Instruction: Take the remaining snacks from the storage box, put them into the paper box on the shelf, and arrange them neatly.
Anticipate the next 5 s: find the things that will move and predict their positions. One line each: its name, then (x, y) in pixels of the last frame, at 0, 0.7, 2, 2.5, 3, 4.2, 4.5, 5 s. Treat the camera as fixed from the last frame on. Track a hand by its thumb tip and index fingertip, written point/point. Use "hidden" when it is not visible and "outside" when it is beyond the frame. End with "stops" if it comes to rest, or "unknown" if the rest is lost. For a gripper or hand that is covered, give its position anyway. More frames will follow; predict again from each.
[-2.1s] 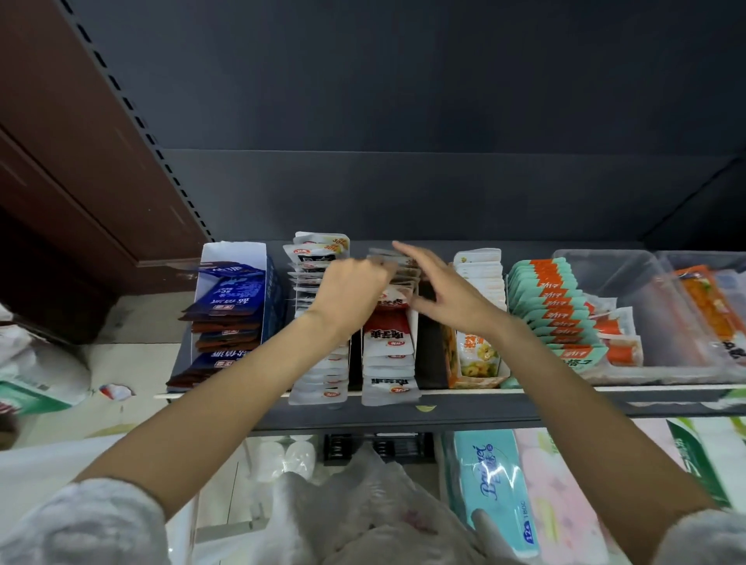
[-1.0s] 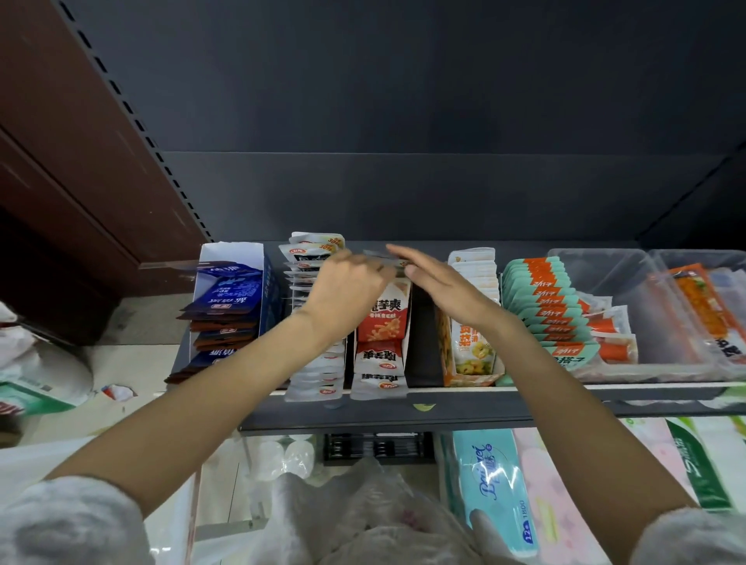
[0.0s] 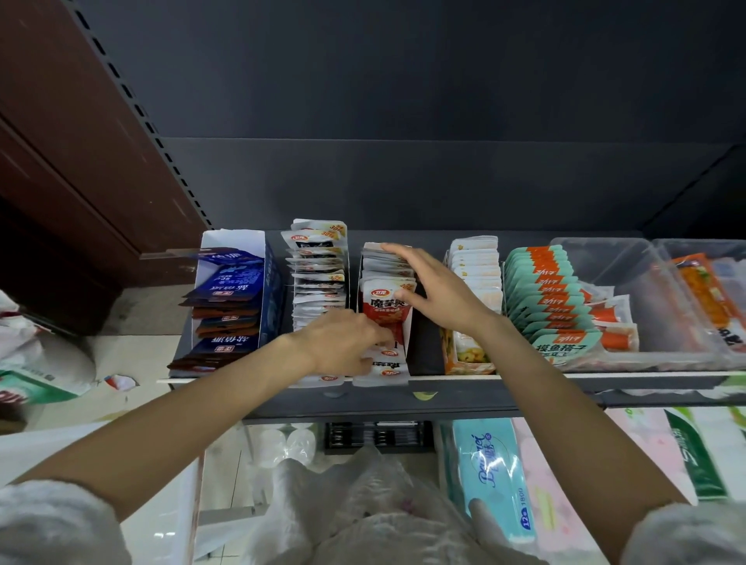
box of red-and-white snack packets: (386, 309) (386, 309) (388, 299) (398, 297) (395, 297) (401, 297) stops
left hand: (371, 351)/(392, 338) (392, 385)/(392, 352) (388, 300)/(360, 252) (391, 285)/(370, 249) (389, 291)/(365, 257) (415, 267)/(383, 231) (411, 269)/(383, 236) (409, 270)/(387, 230)
right hand: (395, 289)/(384, 241) (393, 291)/(384, 241) (393, 298)/(412, 256) (406, 286)/(425, 252) (421, 272)/(422, 256) (421, 232)/(417, 228) (419, 235)/(409, 236) (415, 243)/(407, 234)

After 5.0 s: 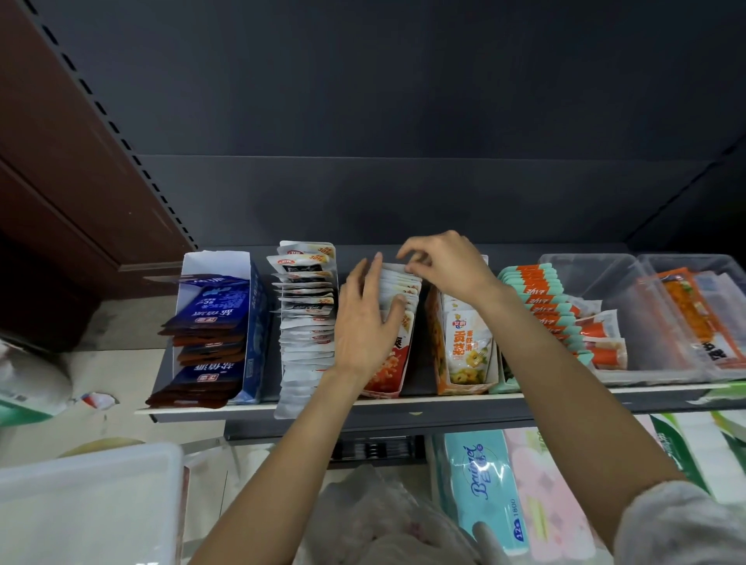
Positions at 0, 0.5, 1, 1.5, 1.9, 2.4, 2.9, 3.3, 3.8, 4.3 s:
left hand: (400, 291)/(377, 251) (403, 294)/(377, 255) (391, 291)/(366, 256) (382, 282)/(367, 259) (380, 287)/(367, 265) (392, 285)/(374, 260) (408, 274)/(403, 246) (384, 295)/(370, 271) (395, 322)/(388, 283) (400, 322)/(380, 280)
right hand: (406, 263)/(398, 254) (410, 249)/(401, 256) (421, 278)/(424, 253) (398, 299)/(425, 261) (387, 301)/(400, 260) (406, 301)/(435, 258) (405, 292)/(429, 260) (406, 324)/(433, 280) (412, 342)/(428, 298) (407, 356)/(437, 311)

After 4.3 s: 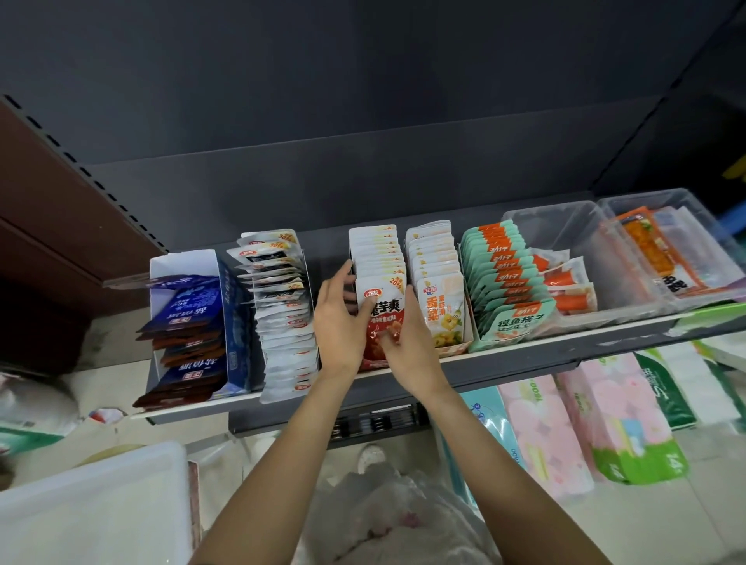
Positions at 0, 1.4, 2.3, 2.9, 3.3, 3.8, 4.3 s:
left hand: (371, 296)/(346, 259) (379, 330)/(353, 289) (385, 300)/(350, 260) (384, 305)/(349, 261) (257, 331)/(246, 310) (268, 327)/(258, 288) (267, 292)/(257, 276)
right hand: (383, 329)/(407, 282) (391, 279)/(393, 269) (395, 289)/(399, 244) (397, 286)/(398, 238) (320, 299)/(314, 243) (265, 242)/(259, 214) (274, 300)/(256, 239)

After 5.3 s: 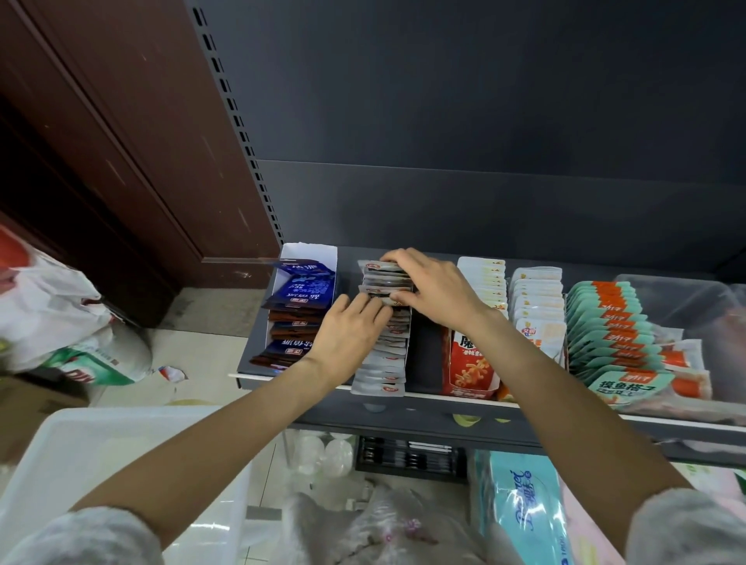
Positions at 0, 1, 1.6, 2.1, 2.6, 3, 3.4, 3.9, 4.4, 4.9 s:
left hand: (357, 335)/(376, 310) (379, 297)/(380, 287) (381, 375)/(396, 327) (374, 350)/(386, 321) (378, 320)/(380, 303) (373, 339)/(370, 331) (360, 385)/(380, 362) (371, 354)/(355, 306) (377, 355)/(360, 321) (373, 308)/(361, 287)
right hand: (391, 294)/(385, 258) (381, 294)/(379, 251) (389, 319)/(379, 253) (387, 323)/(380, 255) (387, 314)/(378, 258) (389, 344)/(377, 260) (390, 344)/(380, 260) (393, 303)/(416, 256) (374, 350)/(409, 306) (392, 319)/(422, 300)

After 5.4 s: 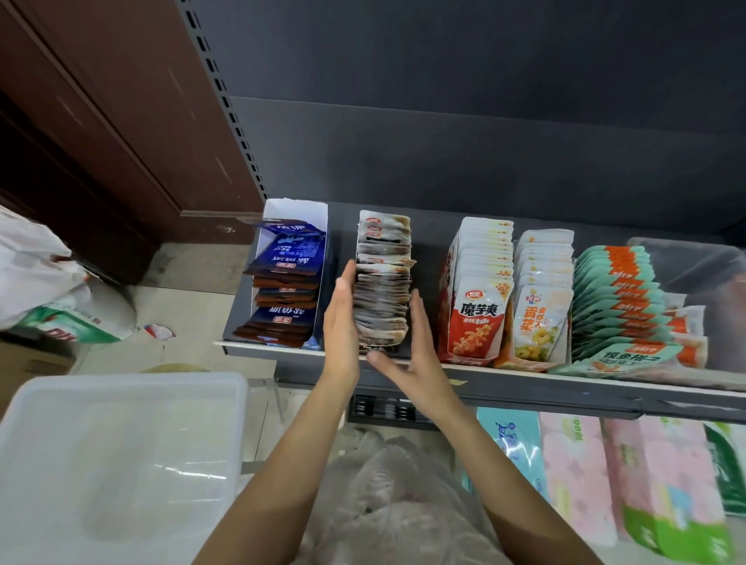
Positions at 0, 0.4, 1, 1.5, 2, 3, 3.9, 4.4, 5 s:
left hand: (357, 275)/(356, 261) (371, 307)/(360, 274) (378, 266)/(357, 238) (377, 238)/(359, 217) (369, 216)/(369, 202) (383, 306)/(361, 279) (372, 305)/(353, 275) (386, 283)/(354, 249) (376, 254)/(356, 229)
right hand: (364, 348)/(410, 291) (377, 314)/(409, 267) (401, 279)/(419, 250) (388, 240)/(401, 214) (387, 225)/(395, 207) (402, 310)/(412, 280) (383, 305)/(417, 250) (397, 280)/(406, 251) (391, 257)/(406, 235)

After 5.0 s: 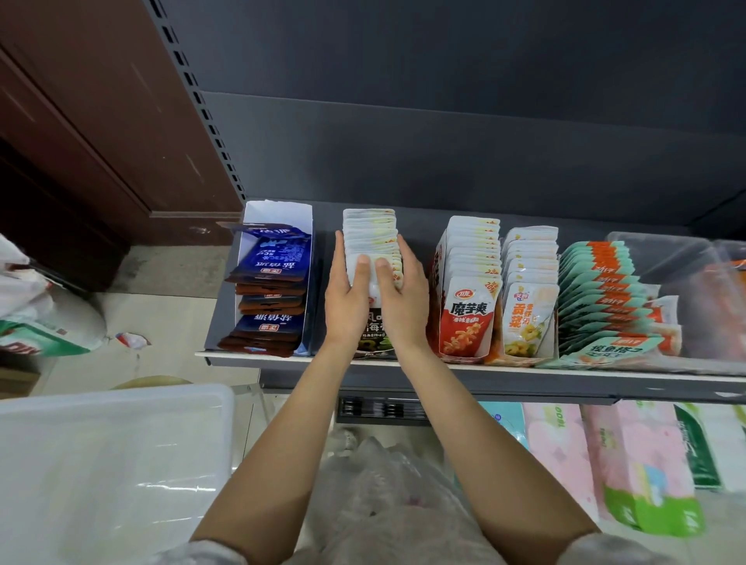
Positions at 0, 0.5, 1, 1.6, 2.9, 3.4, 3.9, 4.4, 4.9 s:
box of black-and-white snack packets: (373, 281) (372, 280) (382, 279) (405, 286) (401, 287) (403, 286) (406, 289) (413, 279) (413, 279)
left hand: (364, 256)/(342, 230) (357, 253)/(343, 229) (367, 247)/(352, 225) (395, 257)/(379, 233) (400, 307)/(380, 269) (409, 308)/(373, 270) (410, 313)/(371, 271) (225, 298)/(211, 270) (237, 258)/(228, 246)
right hand: (380, 258)/(394, 235) (365, 249)/(369, 209) (408, 259)/(395, 246) (431, 264)/(422, 250) (420, 309)/(434, 267) (425, 314)/(441, 270) (429, 325)/(452, 275) (283, 295)/(280, 214) (287, 271)/(280, 243)

